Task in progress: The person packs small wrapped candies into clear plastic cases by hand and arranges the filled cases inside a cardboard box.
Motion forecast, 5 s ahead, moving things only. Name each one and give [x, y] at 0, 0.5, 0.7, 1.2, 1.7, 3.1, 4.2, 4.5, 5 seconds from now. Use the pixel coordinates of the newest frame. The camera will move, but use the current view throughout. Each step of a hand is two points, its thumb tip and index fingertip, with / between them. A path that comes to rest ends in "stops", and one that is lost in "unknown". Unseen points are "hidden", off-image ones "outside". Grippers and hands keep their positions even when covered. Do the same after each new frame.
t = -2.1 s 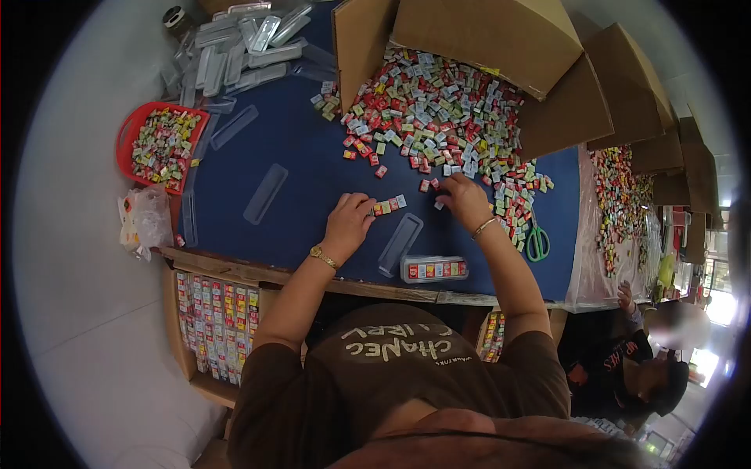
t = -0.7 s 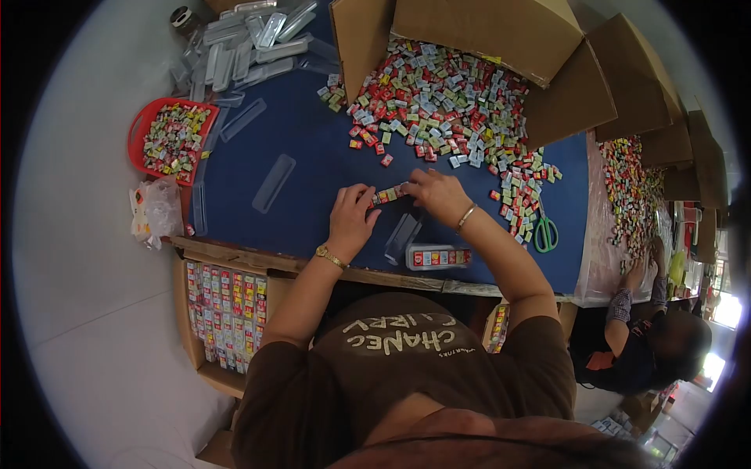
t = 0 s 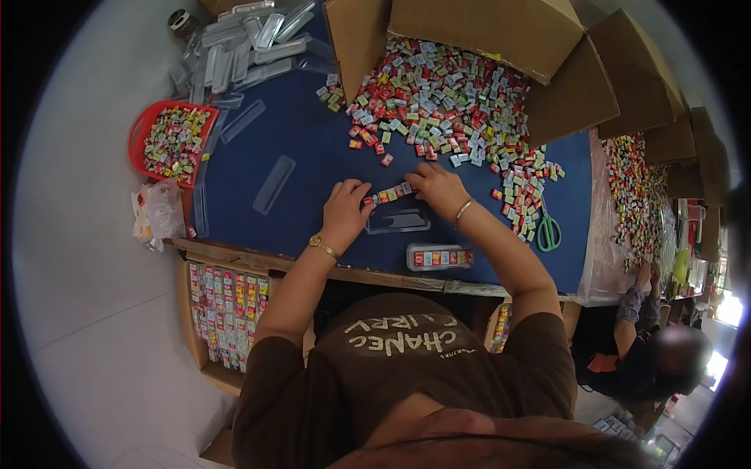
clear plastic case: [397, 220] [397, 220] [397, 220] [398, 222] [407, 224] [479, 285] hidden hidden hidden
row of wrapped candies: [388, 195] [392, 195] [400, 219] [398, 219] [401, 217] [448, 255] hidden hidden hidden
stack of candy-filled cases: [440, 257] [440, 257] [440, 257] [440, 257] [440, 257] [447, 263] [457, 259] [462, 255] [464, 255]
left hand: [372, 206]/[369, 186] [379, 204]/[382, 192] [383, 228]/[387, 215] [376, 228]/[377, 221] [383, 229]/[385, 207] [433, 271]/[443, 237] [444, 253]/[443, 248] [454, 249]/[451, 245] [456, 252]/[452, 246]
right hand: [417, 196]/[410, 179] [414, 193]/[408, 187] [421, 222]/[413, 210] [422, 218]/[422, 213] [424, 225]/[418, 210] [454, 272]/[452, 242] stops

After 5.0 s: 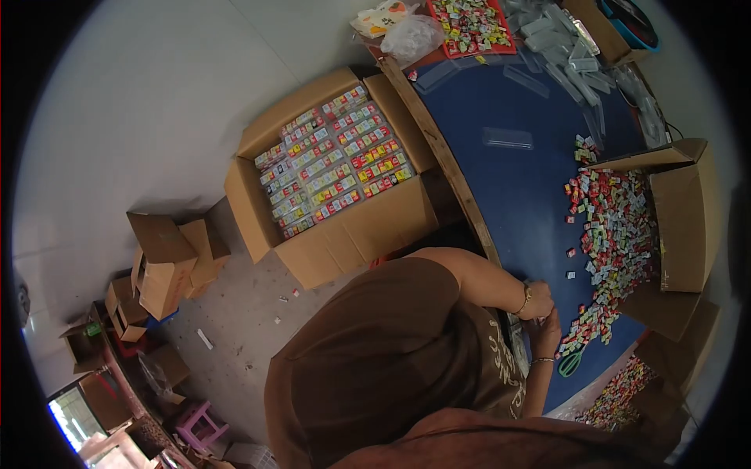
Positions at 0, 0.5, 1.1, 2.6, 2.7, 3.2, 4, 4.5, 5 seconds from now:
clear plastic case: hidden hidden [289, 218] [305, 225] [305, 226] [301, 225] [296, 218] [285, 229] [285, 229]
row of wrapped candies: hidden hidden [289, 218] [307, 223] [306, 224] [302, 225] [300, 216] [285, 229] [285, 229]
stack of candy-filled cases: [541, 320] [550, 311] [291, 225] [305, 228] [304, 229] [302, 228] [299, 221] [286, 233] [286, 233]
left hand: [534, 313]/[534, 307] [539, 303]/[541, 297] [268, 232]/[266, 218] [299, 231]/[292, 211] [299, 234]/[291, 209] [294, 242]/[290, 217] [306, 217]/[305, 200] [337, 214]/[334, 192] [333, 217]/[329, 194]
right hand: [526, 317]/[546, 308] [540, 314]/[557, 296] [497, 248]/[503, 218] [491, 251]/[487, 235] [492, 252]/[488, 237] [494, 255]/[490, 242] [503, 259]/[500, 247] [512, 265]/[512, 254] [515, 258]/[515, 247]

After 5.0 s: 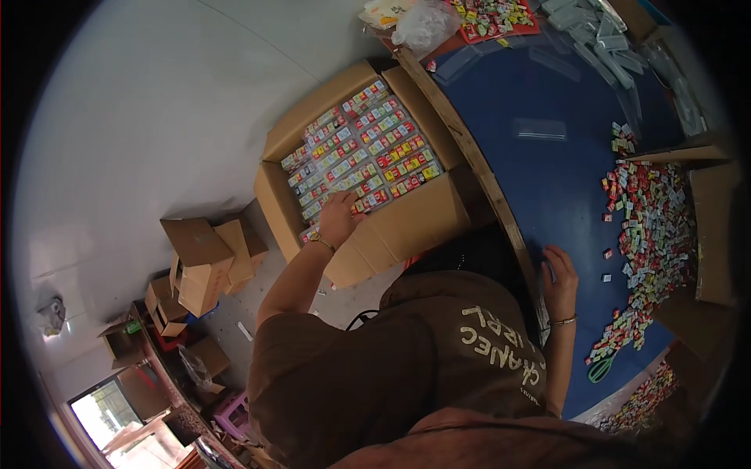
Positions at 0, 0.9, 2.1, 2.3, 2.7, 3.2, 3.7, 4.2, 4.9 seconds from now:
clear plastic case: [539, 129] [550, 141] [549, 276] stops
left hand: [361, 218]/[355, 196] [547, 149]/[555, 136] [603, 243]/[612, 239] [595, 257]/[605, 252] [579, 267]/[590, 259] [582, 281]/[591, 277] [588, 280]/[599, 275] [580, 269]/[589, 260] [581, 280]/[594, 273]
right hand: [547, 263]/[547, 251] [571, 292]/[574, 282] [627, 255]/[642, 245] [610, 260]/[620, 244] [586, 281]/[595, 278] [587, 287]/[600, 283] [597, 299]/[607, 296] [584, 298]/[594, 297] [603, 288]/[611, 290]

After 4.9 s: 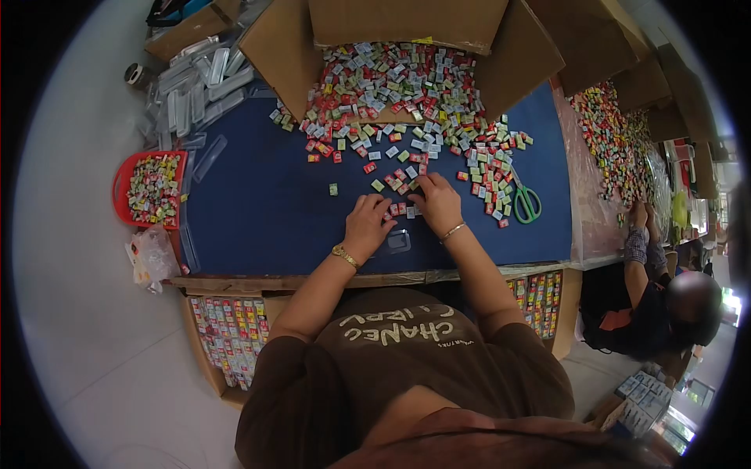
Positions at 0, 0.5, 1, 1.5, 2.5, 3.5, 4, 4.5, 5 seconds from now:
row of wrapped candies: [402, 210] hidden hidden hidden [396, 210] [389, 212] [394, 212] [397, 210] [381, 239]
left hand: [392, 221]/[391, 204] [385, 222]/[385, 209] [379, 222]/[378, 208] [378, 224]/[374, 211] [380, 223]/[383, 204] [373, 225]/[372, 205] [376, 228]/[376, 206] [376, 226]/[379, 205] [367, 251]/[372, 236]
right hand: [413, 195]/[420, 187] [403, 198]/[403, 196] [404, 210]/[406, 204] [401, 223]/[394, 212] [415, 219]/[411, 203] [421, 219]/[418, 199] [413, 201]/[415, 187] [421, 212]/[419, 194] [401, 245]/[394, 232]

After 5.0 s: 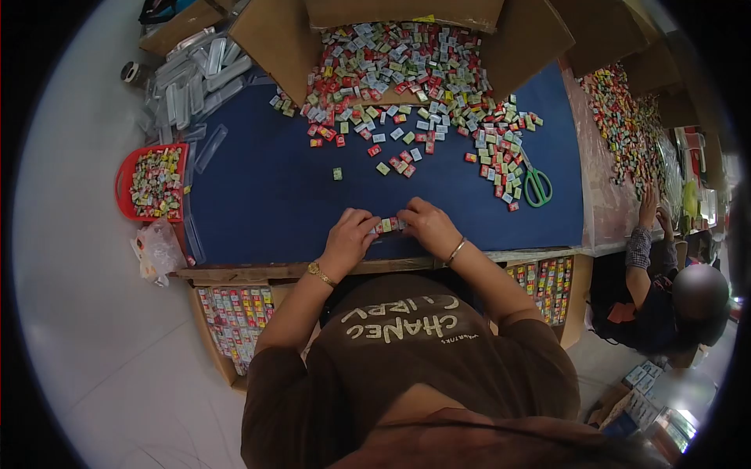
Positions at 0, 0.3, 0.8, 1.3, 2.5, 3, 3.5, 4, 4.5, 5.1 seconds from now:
clear plastic case: [386, 230] [381, 232] [396, 244] stops
row of wrapped candies: [387, 224] [382, 230] [395, 245] stops
clear plastic case: [211, 148] [211, 148] [211, 148] [250, 168] [355, 220] stops
red wrapped candy: hidden hidden hidden hidden hidden [326, 149] [326, 149] [326, 149] [333, 182] [343, 192]
green wrapped candy: [337, 174] [337, 174] [337, 174] [337, 174] [337, 174] [355, 180] hidden hidden hidden hidden
left hand: [373, 237]/[378, 221] [358, 247]/[357, 230] [323, 221]/[317, 209] [248, 185]/[248, 177] [372, 154]/[376, 146] [357, 195]/[352, 176] [366, 196]/[367, 175] [348, 177]/[346, 160] [336, 187]/[335, 177] [347, 197]/[343, 184]
right hand: [408, 229]/[401, 216] [410, 235]/[407, 221] [420, 247]/[421, 237] [428, 226]/[432, 224] [393, 166]/[392, 158] [388, 185]/[383, 170] [406, 175]/[396, 164] [414, 181]/[408, 166] [405, 183]/[406, 172] [399, 188]/[399, 171]

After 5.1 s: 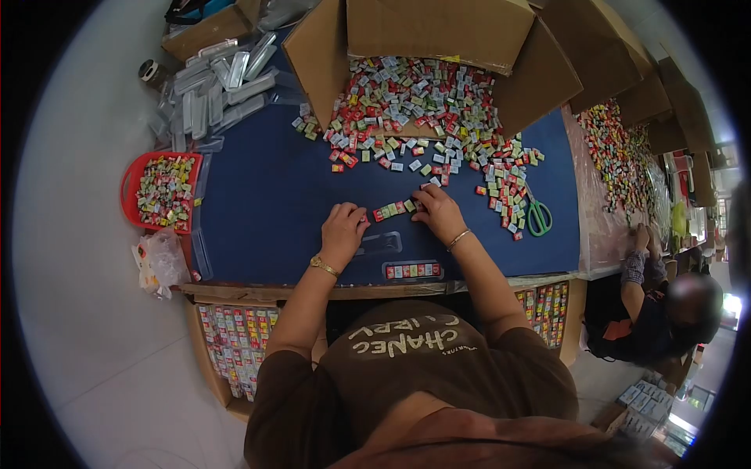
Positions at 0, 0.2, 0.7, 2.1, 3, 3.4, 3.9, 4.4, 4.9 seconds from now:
clear plastic case: [374, 245] [374, 245] [374, 245] [374, 245] [359, 239] [395, 261] [411, 270] stops
row of wrapped candies: [394, 210] [395, 209] [395, 209] [376, 231] [359, 239] [395, 261] [412, 271] stops
clear plastic case: [201, 256] [201, 256] [201, 256] [201, 256] [201, 256] [201, 256] [201, 256] [273, 245] [286, 245]
clear plastic case: [203, 176] [203, 176] [203, 176] [203, 176] [203, 176] [203, 176] [203, 176] [203, 182] [266, 175]
red wrapped candy: [363, 218] hidden hidden [339, 199] stops
left hand: [366, 223]/[363, 210] [356, 197]/[354, 183] [381, 172]/[382, 165] [366, 243]/[370, 226] [348, 247]/[347, 233] [377, 276]/[377, 251] [266, 226]/[256, 216] [230, 196]/[212, 186] [254, 176]/[242, 168]
right hand: [415, 216]/[416, 200] [417, 216]/[415, 198] [417, 215]/[415, 199] [396, 234]/[389, 221] [380, 242]/[380, 233] [419, 264]/[414, 252] [443, 245]/[445, 238] [443, 227]/[447, 227] [443, 226]/[448, 224]

